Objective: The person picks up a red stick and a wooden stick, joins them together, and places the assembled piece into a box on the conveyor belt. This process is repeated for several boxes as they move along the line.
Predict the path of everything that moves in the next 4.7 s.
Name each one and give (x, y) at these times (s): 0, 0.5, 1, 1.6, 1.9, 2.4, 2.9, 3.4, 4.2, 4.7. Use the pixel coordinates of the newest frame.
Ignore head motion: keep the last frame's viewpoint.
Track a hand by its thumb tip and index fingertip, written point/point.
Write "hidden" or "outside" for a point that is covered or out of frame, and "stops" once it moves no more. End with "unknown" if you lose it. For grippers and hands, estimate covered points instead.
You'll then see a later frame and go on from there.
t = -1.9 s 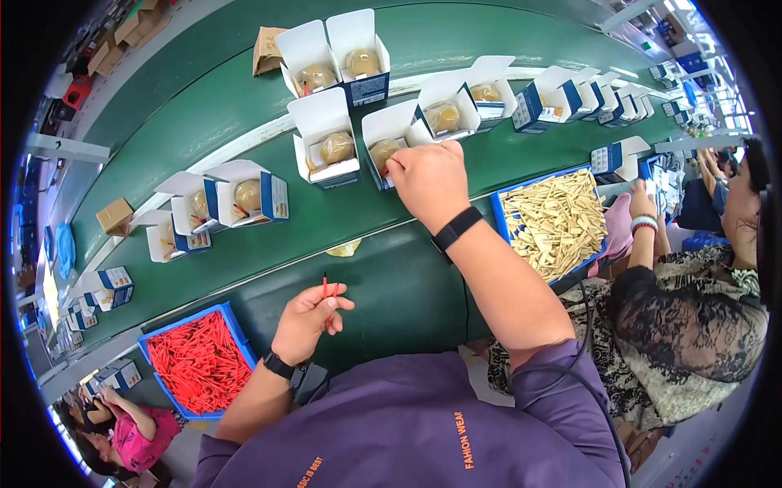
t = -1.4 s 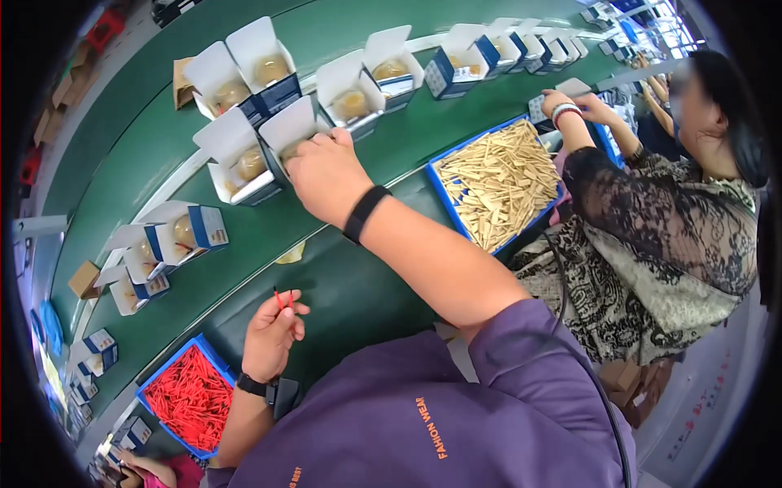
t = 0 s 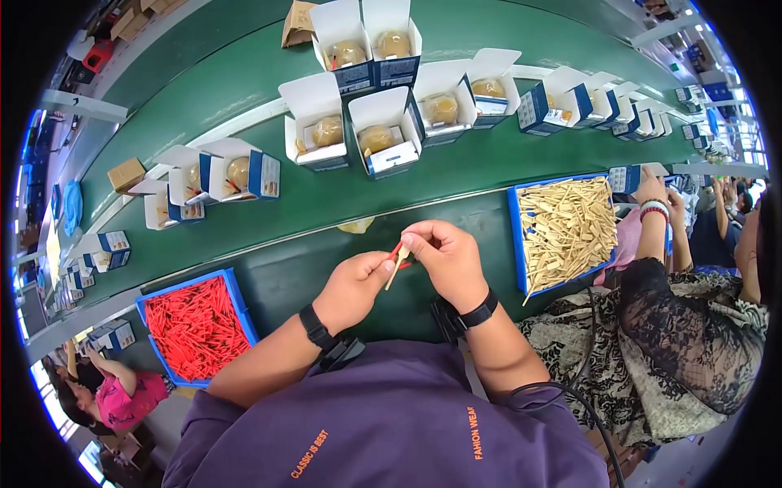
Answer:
red stick: (397, 249) (445, 121) hidden hidden hidden hidden hidden hidden hidden hidden
red stick: (403, 265) (374, 249) (371, 248) (387, 257) (410, 236) (421, 234) (456, 211) hidden hidden hidden
wooden stick: hidden hidden hidden hidden hidden (417, 250) (449, 219) hidden hidden hidden
left hand: (387, 262)/(396, 263) (365, 254)/(376, 250) (362, 257)/(371, 247) (392, 256)/(398, 245) (412, 236)/(419, 231) (413, 225)/(417, 219) (420, 235)/(422, 230) (365, 245)/(367, 236) (266, 316)/(250, 298) (240, 308)/(239, 302)
right hand: (405, 241)/(404, 237) (459, 123)/(460, 121) (428, 134)/(427, 138) (550, 214)/(552, 207) (551, 220)/(554, 213) (436, 256)/(430, 251) (475, 199)/(466, 200) (466, 115)/(468, 115) (521, 133)/(515, 120) (586, 203)/(589, 191)

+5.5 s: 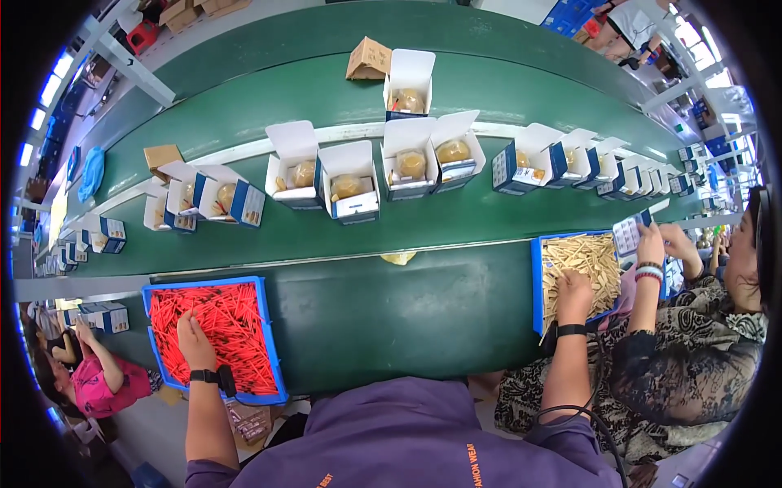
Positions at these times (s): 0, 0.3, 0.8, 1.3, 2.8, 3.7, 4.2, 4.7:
open blue and white box: (408, 93) (408, 93) (422, 93) (607, 155) (610, 203) stops
wooden stick: hidden (574, 226) (430, 91) hidden hidden hidden hidden hidden
red stick: hidden hidden hidden hidden (427, 258) (517, 160) (501, 173) hidden
left hand: (191, 318)/(190, 311) (195, 325)/(195, 318) (189, 325)/(186, 319) (189, 308)/(187, 302) (415, 272)/(423, 270) (404, 258)/(413, 260) (398, 259)/(407, 259) (395, 263)/(403, 262)
right hand: (561, 280)/(565, 273) (559, 240)/(561, 236) (434, 100)/(448, 100) (632, 159)/(626, 163) (451, 293)/(446, 284) (524, 163)/(526, 163) (508, 166)/(510, 171) (508, 168)/(510, 173)

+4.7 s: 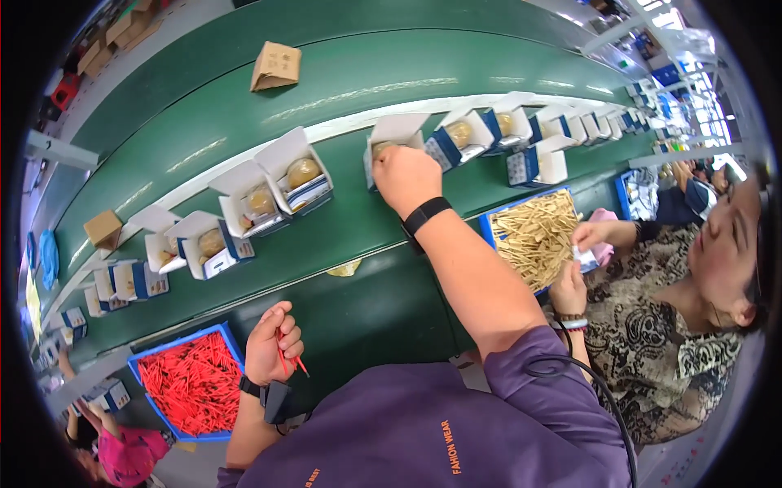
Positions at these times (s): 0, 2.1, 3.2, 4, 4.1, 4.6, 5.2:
bunch of red sticks: (288, 354) (335, 303) (382, 303) (391, 288) (401, 289) hidden hidden
wooden stick: hidden hidden hidden (412, 313) (420, 305) (420, 299) (423, 274)
red stick: hidden hidden hidden hidden hidden (414, 292) (410, 272)
left hand: (278, 309)/(286, 305) (317, 264)/(325, 263) (359, 261)/(364, 259) (362, 250)/(367, 252) (371, 250)/(378, 251) (400, 271)/(407, 273) (398, 270)/(406, 273)
right hand: (385, 160)/(392, 163) (384, 225)/(389, 221) (534, 246)/(535, 250) (419, 304)/(410, 296) (425, 302)/(415, 296) (433, 275)/(426, 273) (420, 266)/(416, 261)

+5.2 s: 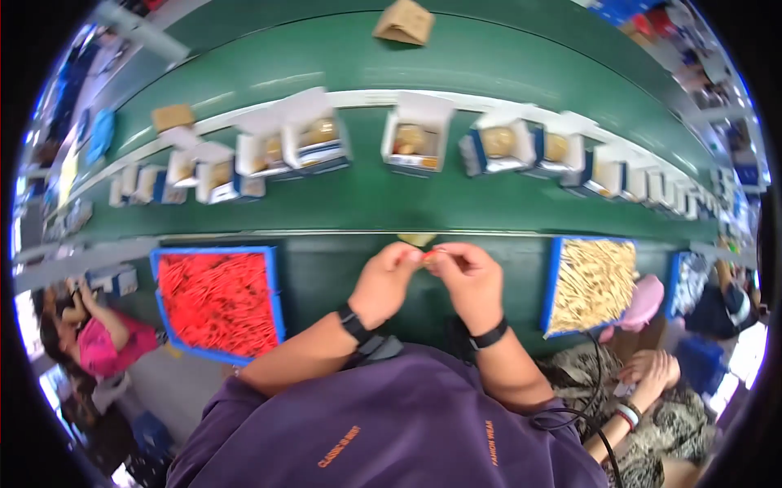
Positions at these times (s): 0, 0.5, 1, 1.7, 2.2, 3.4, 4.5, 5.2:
bunch of red sticks: hidden (417, 251) (387, 273) (395, 275) (409, 274) hidden (474, 240) (442, 264)
wooden stick: (439, 264) (450, 243) hidden hidden hidden hidden hidden hidden
red stick: (426, 257) (447, 239) (486, 165) (482, 168) hidden hidden hidden hidden
wooden stick: hidden hidden hidden hidden hidden (482, 266) (526, 230) hidden
left hand: (416, 250)/(423, 258) (434, 242)/(438, 245) (396, 232)/(403, 242) (399, 238)/(412, 238) (412, 248)/(426, 246) (478, 271)/(475, 268) (480, 243)/(483, 252) (450, 236)/(459, 243)
right hand: (440, 254)/(437, 247) (458, 235)/(456, 230) (494, 157)/(496, 153) (487, 165)/(490, 168) (485, 167)/(489, 176) (494, 268)/(494, 263) (527, 225)/(523, 222) (513, 160)/(515, 165)

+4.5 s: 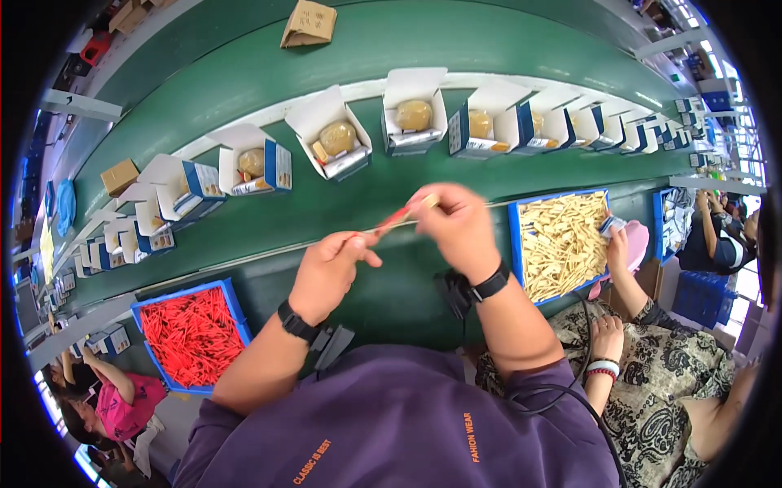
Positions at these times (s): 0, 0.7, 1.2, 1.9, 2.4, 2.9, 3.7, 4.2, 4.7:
bunch of red sticks: (357, 237) (332, 271) (362, 244) hidden hidden hidden (385, 259) (392, 253) (448, 250)
wooden stick: hidden hidden hidden (482, 235) (427, 249) (435, 242) hidden hidden hidden
red stick: hidden hidden hidden (423, 229) (411, 232) (420, 244) hidden hidden hidden
left hand: (362, 240)/(375, 247) (333, 238)/(349, 242) (361, 249)/(372, 247) (415, 238)/(422, 240) (411, 244)/(415, 246) (426, 245)/(429, 245) (390, 252)/(401, 241) (394, 243)/(402, 239) (450, 235)/(457, 238)
right hand: (413, 204)/(412, 202) (396, 129)/(403, 133) (545, 208)/(546, 202) (498, 223)/(488, 225) (440, 242)/(440, 237) (440, 234)/(435, 233) (470, 141)/(474, 147) (511, 174)/(511, 169) (569, 214)/(568, 211)

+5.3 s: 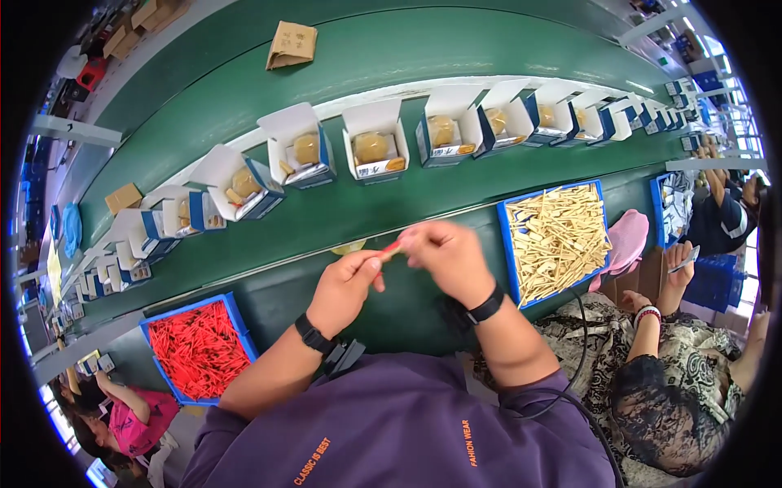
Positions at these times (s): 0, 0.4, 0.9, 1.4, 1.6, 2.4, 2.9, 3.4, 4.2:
pink cap: (627, 242) (627, 242) (627, 242) (627, 242) (627, 242) (627, 242) (627, 242) (627, 242) (649, 246)
bunch of red sticks: (358, 274) (353, 275) (358, 271) (411, 246) (412, 245) (414, 241) (413, 254) hidden hidden
red stick: (392, 246) (434, 150) (424, 147) hidden hidden hidden hidden hidden hidden
wooden stick: hidden hidden hidden hidden (515, 231) (506, 127) hidden hidden hidden
red stick: hidden hidden hidden hidden (444, 233) (503, 127) hidden hidden hidden
left hand: (373, 263)/(383, 263) (354, 272)/(366, 264) (358, 268)/(366, 260) (408, 254)/(412, 252) (437, 243)/(440, 243) (409, 247)/(413, 242) (413, 243)/(416, 240) (368, 251)/(368, 247) (377, 247)/(372, 238)
right hand: (417, 227)/(413, 228) (438, 145)/(445, 147) (449, 163)/(450, 153) (548, 214)/(549, 211) (524, 223)/(520, 220) (508, 126)/(510, 129) (488, 136)/(491, 140) (558, 158)/(559, 148) (650, 243)/(654, 266)

